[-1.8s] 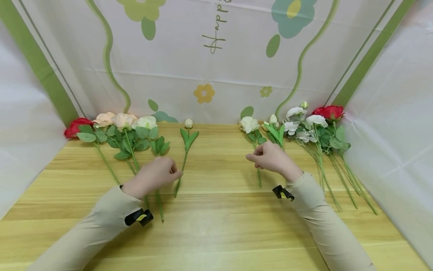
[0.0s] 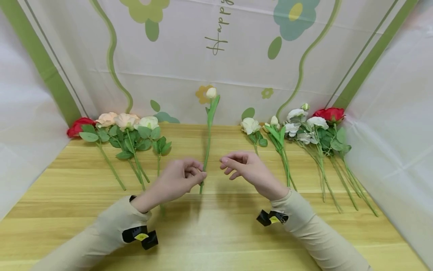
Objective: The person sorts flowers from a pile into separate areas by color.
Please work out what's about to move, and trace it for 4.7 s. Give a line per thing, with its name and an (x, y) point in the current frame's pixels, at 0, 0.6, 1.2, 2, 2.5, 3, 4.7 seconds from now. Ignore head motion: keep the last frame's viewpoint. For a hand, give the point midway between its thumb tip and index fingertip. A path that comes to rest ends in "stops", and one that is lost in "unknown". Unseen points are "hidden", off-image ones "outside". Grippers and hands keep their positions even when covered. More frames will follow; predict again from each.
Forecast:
white tulip: (208, 135) (224, 145) (244, 132) (282, 143) (283, 147) stops
left hand: (205, 175) (215, 193) (207, 185) (198, 178) (198, 180) (187, 172) (134, 163)
right hand: (221, 161) (219, 164) (241, 155) (291, 153) (291, 157) (280, 153) (248, 166)

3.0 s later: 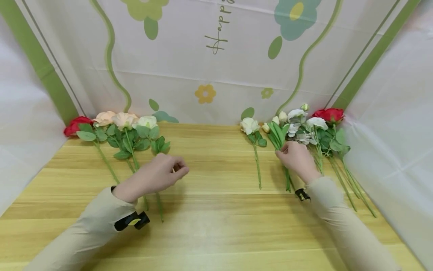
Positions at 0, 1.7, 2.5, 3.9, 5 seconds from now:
pale pink rose: (133, 157) (136, 154) (187, 137) (228, 157) (225, 160)
left hand: (186, 172) (133, 164) (193, 159) (177, 162) (121, 147)
right hand: (280, 154) (248, 167) (221, 179) (231, 175) (241, 161)

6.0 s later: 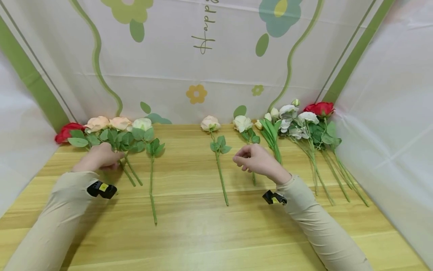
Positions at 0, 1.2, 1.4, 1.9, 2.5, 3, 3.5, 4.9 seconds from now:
long-stemmed peach rose: (110, 141) (114, 144) (115, 147) (116, 136) (138, 109) (186, 128) (209, 153) (218, 146)
left hand: (118, 162) (115, 167) (115, 163) (122, 139) (146, 131) (186, 161) (204, 185) (187, 179)
right hand: (233, 160) (232, 162) (232, 163) (232, 163) (229, 161) (218, 163) (208, 171) (222, 155)

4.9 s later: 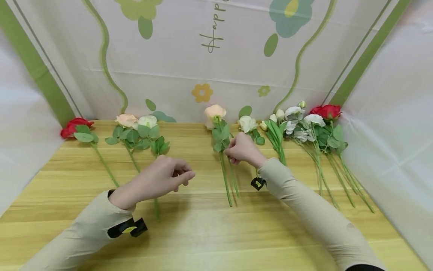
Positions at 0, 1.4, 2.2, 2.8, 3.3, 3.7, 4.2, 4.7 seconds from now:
short-stemmed peach rose: (128, 148) (128, 148) (128, 148) (128, 148) (127, 143) (127, 139) (116, 115) (163, 110)
left hand: (193, 179) (162, 156) (123, 150) (128, 160) unknown
right hand: (227, 156) (232, 151) (249, 155) stops

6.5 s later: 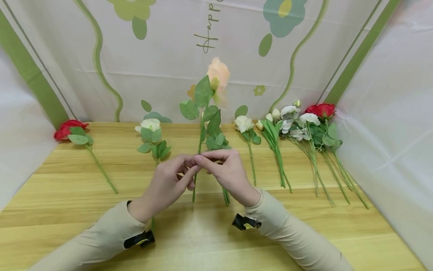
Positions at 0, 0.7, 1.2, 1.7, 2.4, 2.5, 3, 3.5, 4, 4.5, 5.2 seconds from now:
short-stemmed peach rose: (202, 126) (220, 142) (217, 143) (215, 145) (206, 155) (202, 157) stops
long-stemmed white rose: (158, 162) (158, 162) (158, 162) (158, 162) (158, 162) (158, 162) (158, 162) (158, 162) (158, 162) (154, 169) (153, 149)
left hand: (200, 170) (182, 162) (181, 164) (181, 165) (178, 163) (177, 163) (160, 156) (142, 168) (150, 177) (150, 182) (154, 162)
right hand: (195, 158) (221, 155) (221, 155) (219, 159) (219, 163) (218, 164) (216, 164) (233, 162) (242, 163) (241, 164) (238, 163)

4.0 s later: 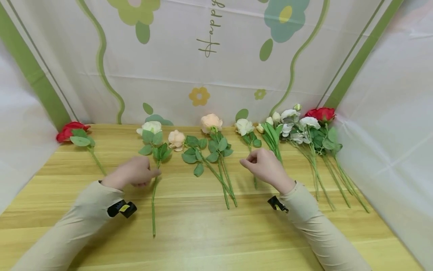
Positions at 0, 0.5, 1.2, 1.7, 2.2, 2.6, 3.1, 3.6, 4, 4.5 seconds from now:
long-stemmed white rose: (158, 168) (156, 170) (157, 151) (169, 145) (186, 153) (196, 159) (216, 153) (253, 156) (254, 161) (250, 167)
left hand: (151, 179) (152, 184) (155, 163) (174, 158) (192, 170) (199, 178) (193, 170) (191, 168) (191, 170) (191, 173)
right hand: (243, 166) (242, 167) (239, 166) (224, 165) (201, 186) (198, 195) (223, 179) (258, 172) (262, 179) (259, 184)

